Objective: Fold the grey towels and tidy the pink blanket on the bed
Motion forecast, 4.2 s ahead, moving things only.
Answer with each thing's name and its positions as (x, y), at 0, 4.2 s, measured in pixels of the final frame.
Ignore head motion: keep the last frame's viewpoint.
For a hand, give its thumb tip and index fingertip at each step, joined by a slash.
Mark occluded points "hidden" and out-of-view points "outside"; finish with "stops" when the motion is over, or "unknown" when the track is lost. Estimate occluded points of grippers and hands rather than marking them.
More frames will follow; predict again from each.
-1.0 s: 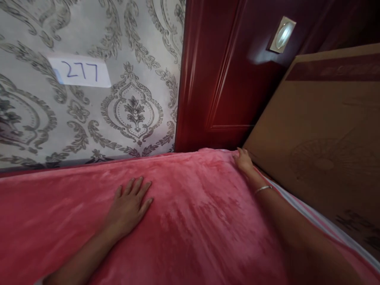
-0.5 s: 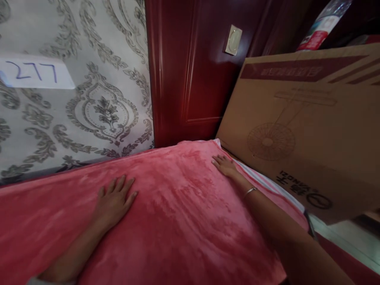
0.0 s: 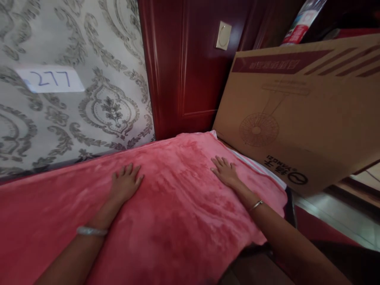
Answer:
pink plush blanket: (89, 214) (108, 262)
right hand: (214, 165)/(214, 156) (141, 266)/(138, 239)

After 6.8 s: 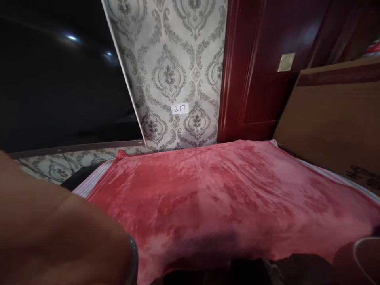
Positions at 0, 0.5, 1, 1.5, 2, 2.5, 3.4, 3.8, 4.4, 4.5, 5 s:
pink plush blanket: (211, 194) (211, 194) (211, 194) (211, 194) (199, 184) (199, 187) (204, 192) stops

